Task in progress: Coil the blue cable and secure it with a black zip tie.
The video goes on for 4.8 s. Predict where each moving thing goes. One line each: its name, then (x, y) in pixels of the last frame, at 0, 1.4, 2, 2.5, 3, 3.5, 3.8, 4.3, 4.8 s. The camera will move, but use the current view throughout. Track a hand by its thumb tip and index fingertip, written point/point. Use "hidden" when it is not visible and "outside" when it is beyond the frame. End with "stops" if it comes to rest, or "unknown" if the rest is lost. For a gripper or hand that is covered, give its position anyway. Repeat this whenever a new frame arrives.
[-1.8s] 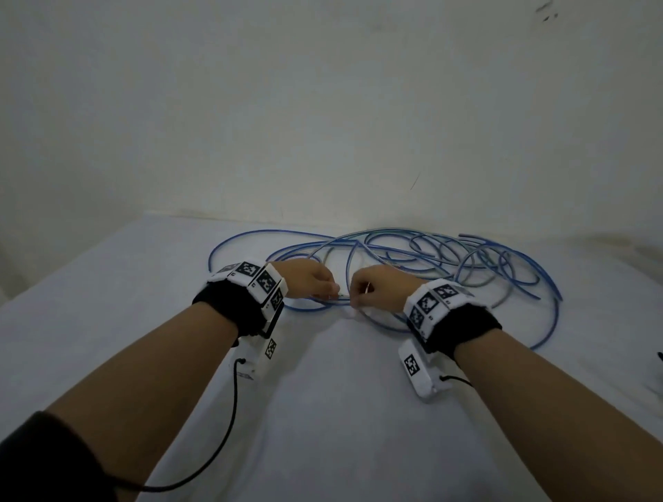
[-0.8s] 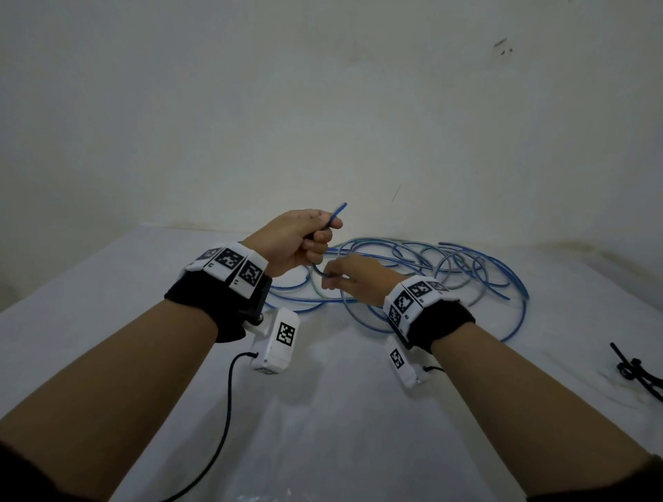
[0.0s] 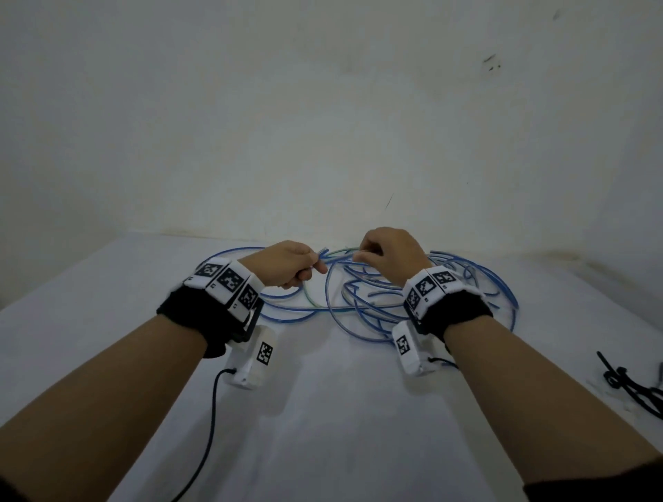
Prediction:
blue cable: (340, 259) (324, 251) (312, 247) (292, 250) (333, 233) (337, 227) (292, 277) (338, 249) (339, 231)
left hand: (313, 253)/(323, 272) (279, 205)/(306, 213) (274, 191)/(308, 195) (232, 178)/(251, 181) (262, 197)/(267, 207) (223, 197)/(244, 198) (215, 189)/(238, 183) (326, 205)/(338, 214) (328, 236)/(342, 244)
right hand: (352, 254)/(364, 257) (350, 265)/(349, 290) (344, 260)/(342, 286) (345, 274)/(340, 296) (394, 214)/(398, 219) (430, 207)/(416, 222) (401, 270)/(390, 274) (417, 244)/(415, 251) (395, 235)/(384, 234)

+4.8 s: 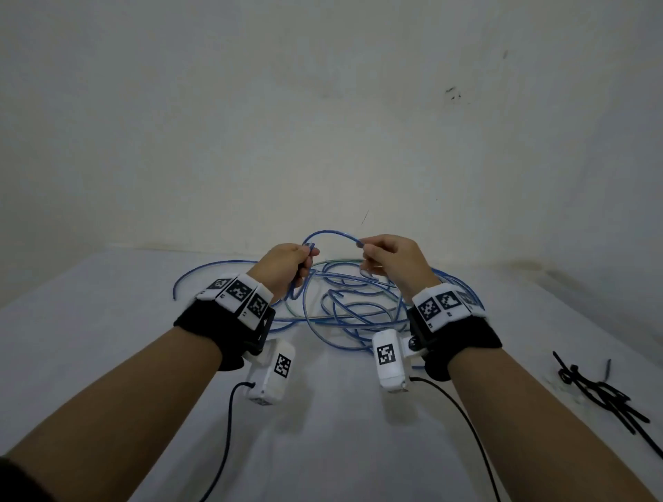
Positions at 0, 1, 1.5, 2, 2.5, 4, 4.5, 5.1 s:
blue cable: (316, 243) (291, 255) (327, 233) (317, 236) (302, 234) (298, 257) (319, 289) (319, 283)
left hand: (305, 248)/(319, 255) (275, 211)/(287, 216) (318, 237)/(333, 246) (309, 217)/(321, 219) (283, 204)/(303, 213) (292, 217)/(294, 225) (314, 246)/(333, 275) (319, 262)/(332, 265)
right hand: (368, 247)/(357, 246) (405, 263)/(401, 264) (357, 238)/(348, 233) (331, 255)/(326, 240) (323, 266)/(315, 274) (352, 257)/(361, 245) (347, 256)/(339, 251) (354, 252)/(345, 267)

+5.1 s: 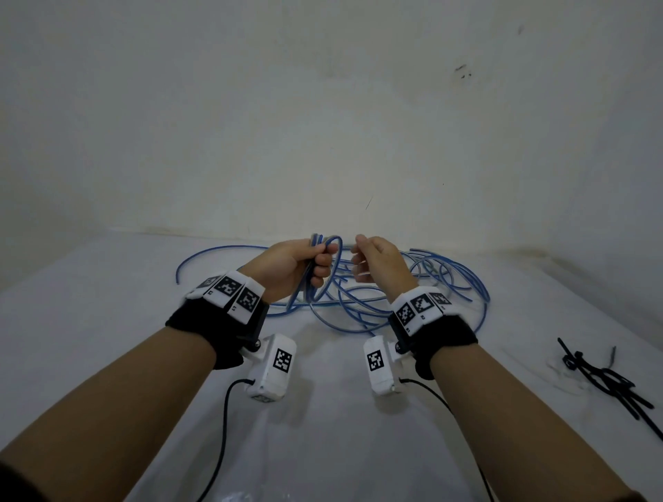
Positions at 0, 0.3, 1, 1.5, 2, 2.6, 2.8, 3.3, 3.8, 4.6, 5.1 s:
blue cable: (323, 267) (312, 258) (294, 239) (330, 253) (325, 258) (334, 281) (330, 277) (327, 274) (325, 271) (332, 275) (336, 265)
left hand: (323, 246)/(336, 249) (316, 240)/(329, 236) (269, 199)/(283, 201) (318, 230)/(329, 231) (316, 233)/(325, 240) (321, 258)/(335, 267) (323, 252)/(340, 260) (319, 240)/(334, 252) (319, 245)/(329, 253) (324, 244)/(321, 244) (302, 229)/(329, 239)
right hand: (358, 236)/(350, 251) (339, 240)/(340, 262) (332, 296)/(330, 296) (352, 256)/(356, 255) (350, 258)/(364, 243) (342, 245)/(348, 249) (343, 247)/(339, 247) (335, 253)/(328, 237) (337, 249)/(326, 234) (344, 246)/(336, 236) (353, 241)/(344, 222)

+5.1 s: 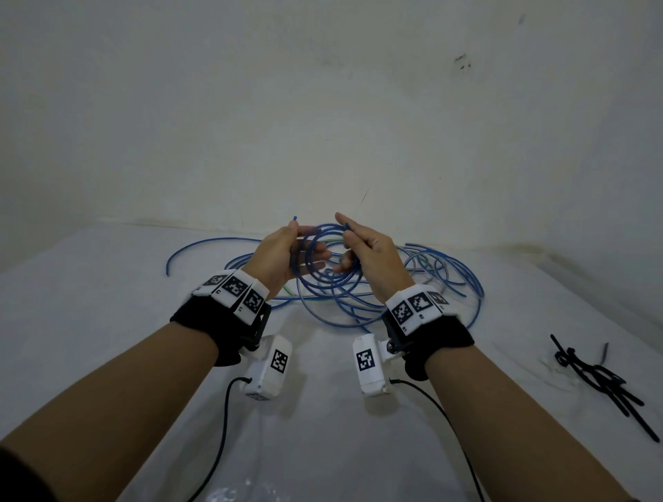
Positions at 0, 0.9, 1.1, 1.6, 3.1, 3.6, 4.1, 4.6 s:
blue cable: (327, 259) (362, 230) (361, 235) (325, 274) (481, 284) (558, 299) (564, 301) (552, 299)
black zip tie: hidden hidden hidden hidden hidden (596, 360) (593, 365) (606, 350)
left hand: (294, 221)/(320, 231) (295, 231)/(291, 252) (275, 241)/(275, 252) (319, 232)/(328, 224) (480, 258)/(492, 274) (560, 265)/(565, 285) (560, 269)/(565, 287) (546, 267)/(555, 286)
right hand: (345, 234)/(336, 215) (391, 219)/(384, 227) (389, 222)/(381, 229) (329, 247)/(331, 250) (494, 251)/(499, 259) (583, 266)/(569, 273) (578, 367)/(595, 369) (589, 334)/(594, 346)

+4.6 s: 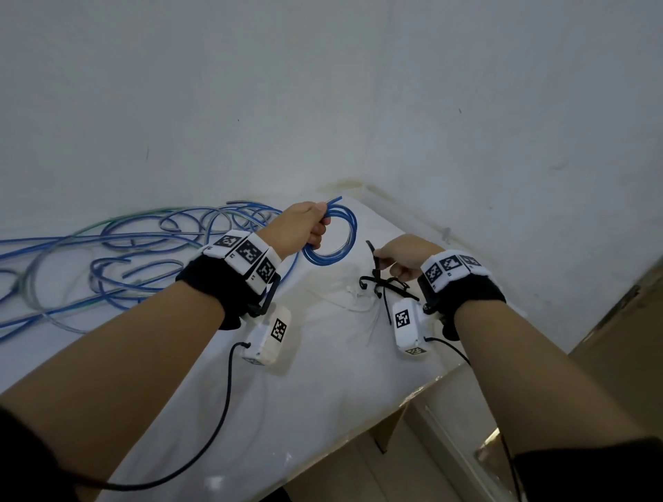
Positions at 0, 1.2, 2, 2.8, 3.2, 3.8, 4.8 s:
blue cable: (330, 234) (78, 256) outside (13, 243) (16, 242) (13, 241) (38, 246)
black zip tie: (377, 269) (23, 176) outside outside outside outside outside
left hand: (322, 202)/(328, 221) (72, 207)/(72, 236) outside/(14, 233) outside/(2, 214) (5, 219)/(13, 204) outside/(11, 195) (29, 229)/(41, 214)
right hand: (376, 255)/(379, 265) (92, 211)/(84, 213) outside (32, 183)/(13, 177) (29, 206)/(22, 205) (29, 195)/(22, 219) (41, 204)/(36, 206)

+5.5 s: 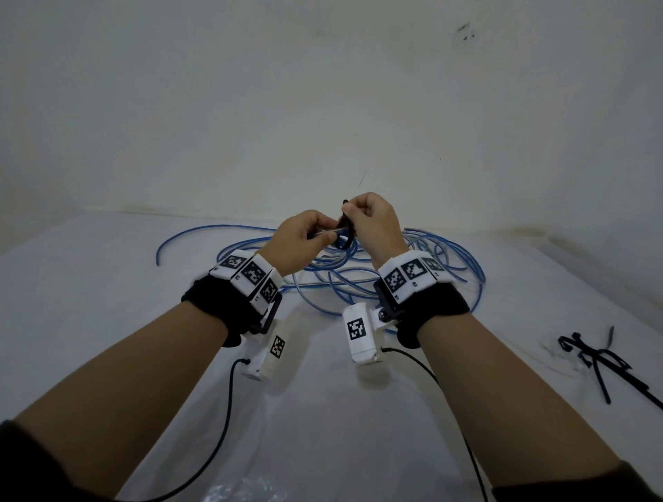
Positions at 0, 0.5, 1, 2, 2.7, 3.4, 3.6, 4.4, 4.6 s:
blue cable: (329, 248) (329, 254) (331, 254) (337, 257) (341, 269) (339, 257) (339, 254) (330, 260) (330, 262)
black zip tie: (345, 220) (340, 224) (340, 222) (346, 230) (361, 232) (350, 232) (346, 228) stops
left hand: (333, 233)/(337, 226) (333, 237)/(334, 229) (328, 231)/(327, 219) (333, 233)/(339, 224) (342, 241)/(362, 233) (333, 227)/(338, 223) (330, 216)/(337, 223) (330, 222)/(338, 224) (333, 228)/(341, 229)
right hand: (344, 207)/(344, 209) (338, 204)/(339, 207) (342, 202)/(343, 204) (346, 209)/(347, 215) (362, 209)/(362, 215) (350, 219)/(351, 222) (348, 216)/(348, 217) (340, 217)/(340, 229) (340, 224)/(340, 230)

